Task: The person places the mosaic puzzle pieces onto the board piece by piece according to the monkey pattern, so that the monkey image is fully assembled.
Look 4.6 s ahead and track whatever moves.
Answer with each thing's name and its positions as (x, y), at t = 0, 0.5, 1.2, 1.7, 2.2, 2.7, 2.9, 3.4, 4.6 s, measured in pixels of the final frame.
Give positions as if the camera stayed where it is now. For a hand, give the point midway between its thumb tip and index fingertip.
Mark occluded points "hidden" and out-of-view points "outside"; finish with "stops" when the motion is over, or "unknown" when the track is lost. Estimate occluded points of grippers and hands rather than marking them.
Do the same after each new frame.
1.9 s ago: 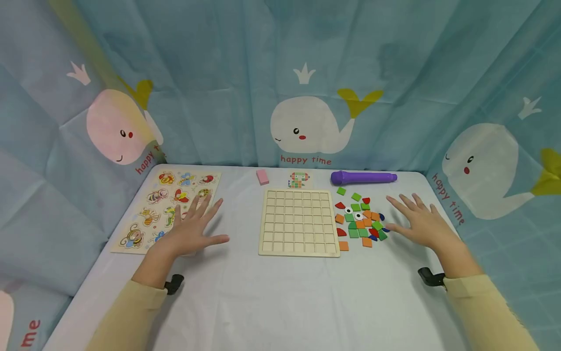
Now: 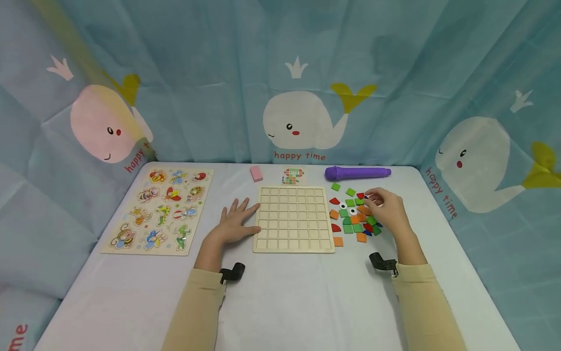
blue semicircle tile: (366, 198) (346, 198) (325, 206) (320, 206) stops
right hand: (361, 198) (340, 199) (320, 202) (315, 205) (313, 206) (313, 206) (315, 203) (341, 199) (324, 204)

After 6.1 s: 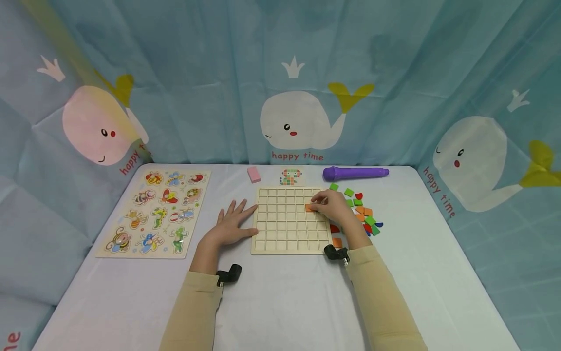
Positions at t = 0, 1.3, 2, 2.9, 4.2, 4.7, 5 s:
red quarter-circle tile: hidden (333, 200) (332, 196) (310, 196) stops
right hand: (305, 205) (327, 202) (329, 193) (306, 196) (321, 193) (343, 193) (349, 195)

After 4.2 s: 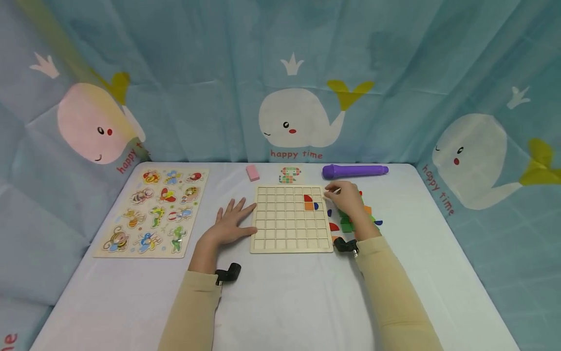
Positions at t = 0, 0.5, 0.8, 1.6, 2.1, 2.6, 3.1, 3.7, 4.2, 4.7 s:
red quarter-circle tile: (360, 193) (359, 194) (358, 194) (354, 189) (338, 192) (322, 204) (312, 209) (309, 213) stops
right hand: (320, 192) (342, 191) (349, 193) (349, 190) (331, 192) (318, 202) (309, 209) (305, 211) stops

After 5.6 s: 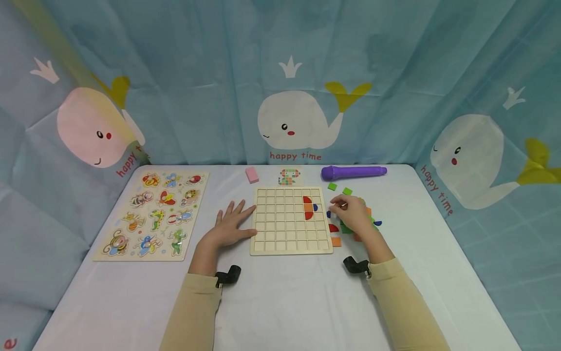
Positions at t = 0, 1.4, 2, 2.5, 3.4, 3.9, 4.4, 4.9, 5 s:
green square tile: hidden (342, 213) (330, 209) (313, 208) (298, 215) stops
right hand: (325, 206) (336, 214) (326, 209) (308, 209) (294, 215) (294, 214) (306, 209) (325, 205) (327, 205)

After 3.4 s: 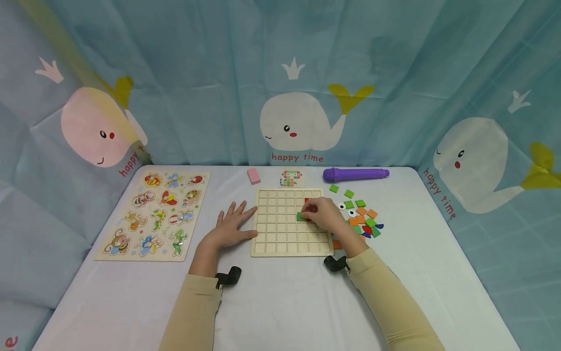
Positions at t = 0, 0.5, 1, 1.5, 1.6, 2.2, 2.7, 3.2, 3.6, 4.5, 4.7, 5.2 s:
white eye tile with black pupil: hidden hidden hidden hidden hidden (341, 207) (334, 207) (319, 209) (308, 206) (301, 208) stops
right hand: (296, 216) (295, 216) (307, 211) (326, 207) (329, 207) (337, 208) (329, 207) (313, 205) (302, 204) (293, 207) (296, 207) (317, 200)

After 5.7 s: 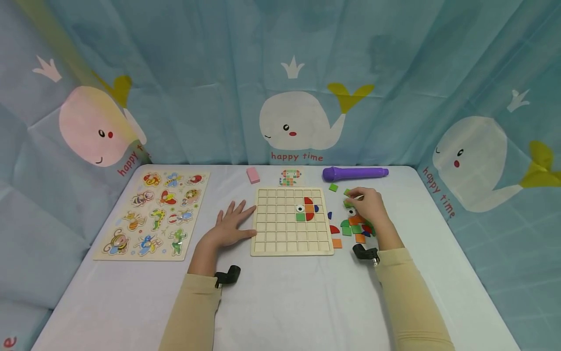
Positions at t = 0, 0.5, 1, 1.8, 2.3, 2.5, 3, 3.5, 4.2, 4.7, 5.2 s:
light green square tile: (360, 201) (359, 201) (357, 198) (330, 197) (310, 198) (304, 197) (299, 196) stops
right hand: (343, 198) (352, 200) (353, 198) (326, 196) (307, 197) (300, 196) (295, 195) (294, 198) (316, 191) (328, 188) (331, 189)

